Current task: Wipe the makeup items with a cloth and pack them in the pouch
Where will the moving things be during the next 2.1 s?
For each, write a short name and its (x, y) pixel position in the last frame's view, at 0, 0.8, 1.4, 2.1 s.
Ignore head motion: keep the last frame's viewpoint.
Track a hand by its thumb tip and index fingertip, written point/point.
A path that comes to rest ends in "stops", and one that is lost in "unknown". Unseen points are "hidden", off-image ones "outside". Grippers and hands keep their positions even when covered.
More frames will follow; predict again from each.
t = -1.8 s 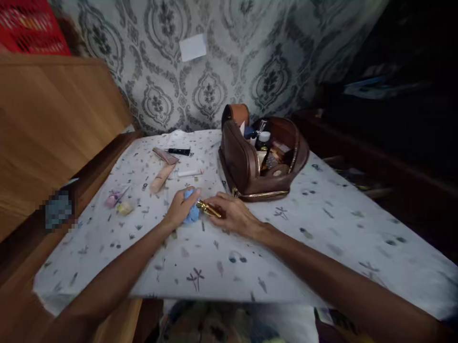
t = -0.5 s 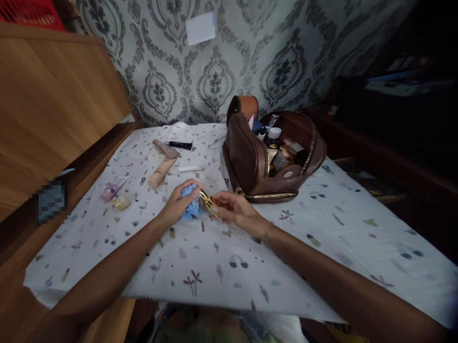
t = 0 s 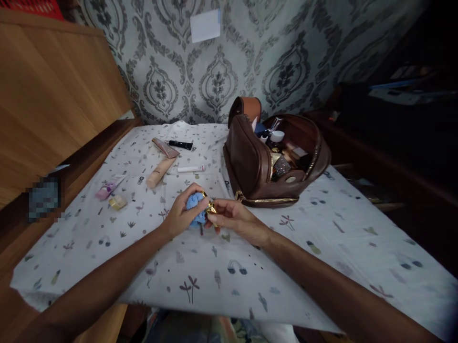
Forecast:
blue cloth: (196, 209) (198, 212) (205, 211) (191, 212)
left hand: (210, 197)/(204, 201) (211, 198)/(214, 201) (222, 216)/(214, 212) (205, 184)/(203, 198)
right hand: (207, 218)/(207, 217) (208, 217)/(210, 208) (216, 199)/(219, 202) (214, 209)/(213, 205)

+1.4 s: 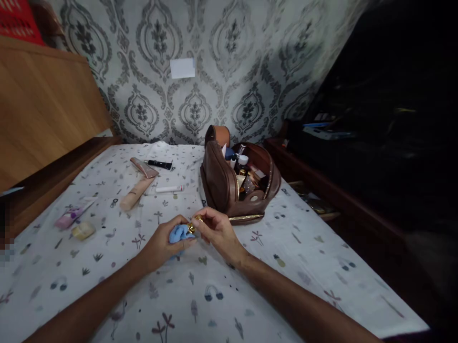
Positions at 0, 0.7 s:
blue cloth: (180, 233) (166, 236)
left hand: (196, 237)/(189, 233) (179, 206)/(179, 220)
right hand: (189, 221)/(193, 223) (187, 231)/(187, 227)

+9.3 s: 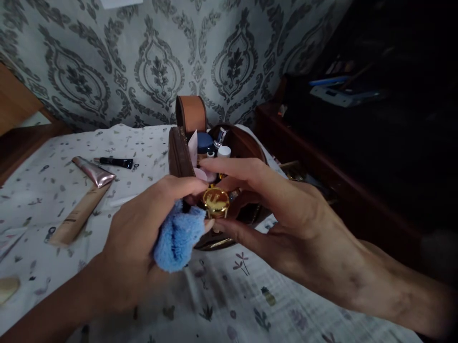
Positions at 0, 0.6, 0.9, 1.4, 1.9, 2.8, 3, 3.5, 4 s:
blue cloth: (178, 238) (171, 267) (172, 271) (171, 272) (163, 273) (146, 232) (136, 205) (128, 247) (133, 271)
slim white tube: (128, 200) (128, 200) (128, 200) (128, 200) (128, 200) (128, 200) (133, 208) (147, 237) (150, 265)
left hand: (201, 219)/(213, 192) (182, 238)/(196, 226) (179, 244)/(196, 233) (177, 246)/(196, 237) (172, 246)/(187, 237) (133, 236)/(149, 219) (127, 212)/(135, 194) (136, 242)/(138, 238) (141, 262)/(149, 255)
right hand: (216, 218)/(193, 172) (213, 216)/(203, 215) (212, 220)/(204, 226) (216, 217)/(202, 228) (229, 252)/(230, 259) (196, 298)/(171, 302) (152, 301)/(131, 312) (143, 270)/(149, 248) (133, 280)/(145, 271)

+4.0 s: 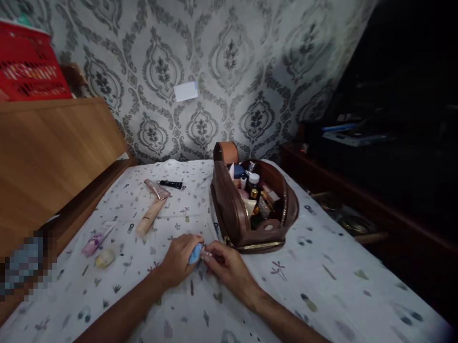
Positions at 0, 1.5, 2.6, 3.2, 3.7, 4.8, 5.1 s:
blue cloth: (195, 253) (198, 271) (189, 260) (187, 258) (184, 261) (230, 264) (242, 263)
slim white tube: (205, 253) (199, 250) (205, 254) (203, 246) (203, 249) (259, 240) (298, 237)
left hand: (201, 247)/(204, 246) (207, 254)/(207, 253) (197, 237)/(196, 240) (196, 235)/(193, 235) (192, 231)/(192, 245) (246, 258)/(246, 247) (254, 257)/(258, 232)
right hand: (200, 254)/(202, 257) (202, 268)/(204, 271) (214, 255)/(210, 254) (210, 250)/(211, 257) (207, 255)/(207, 254) (277, 237)/(268, 222) (331, 231)/(319, 215)

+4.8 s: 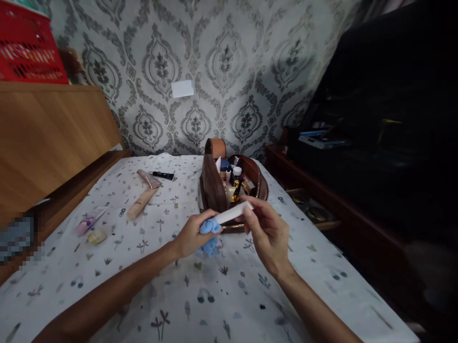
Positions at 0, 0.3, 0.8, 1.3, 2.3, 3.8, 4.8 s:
blue cloth: (210, 234) (219, 234) (227, 235) (231, 242) (230, 243) hidden (154, 188)
slim white tube: (233, 213) (258, 206) (258, 186) (251, 191) (237, 195) hidden hidden
slim black tube: (162, 175) (162, 175) (162, 175) (162, 175) (162, 175) (178, 187) (175, 197)
left hand: (222, 229)/(223, 222) (229, 229)/(235, 211) (224, 232)/(235, 207) (225, 242)/(238, 213) (224, 244)/(233, 212) (172, 186)/(177, 185) (152, 178)/(142, 174)
right hand: (245, 207)/(240, 198) (279, 200)/(275, 190) (270, 182)/(268, 173) (255, 187)/(250, 180) (248, 198)/(240, 197) (182, 240)/(180, 247) (182, 239)/(181, 247)

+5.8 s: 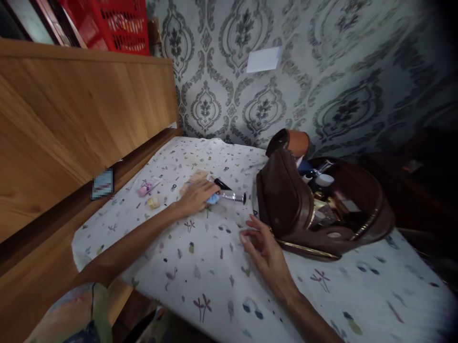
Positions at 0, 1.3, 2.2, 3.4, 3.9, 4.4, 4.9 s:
blue cloth: (213, 198) (152, 187) (172, 207) (242, 227) (235, 224) (243, 237) (240, 231)
small pale yellow container: (154, 202) (147, 201) hidden (250, 236) (249, 235) (256, 237) (256, 233)
left hand: (212, 197)/(219, 195) (152, 186)/(148, 183) (174, 204)/(172, 199) (250, 227)/(250, 223) (248, 225)/(249, 224) (257, 247)/(252, 225) (253, 243)/(249, 225)
right hand: (242, 236)/(247, 216) (238, 242)/(231, 230) (239, 248)/(232, 238) (244, 241)/(248, 222) (251, 232)/(250, 230) (255, 233)/(254, 230) unknown

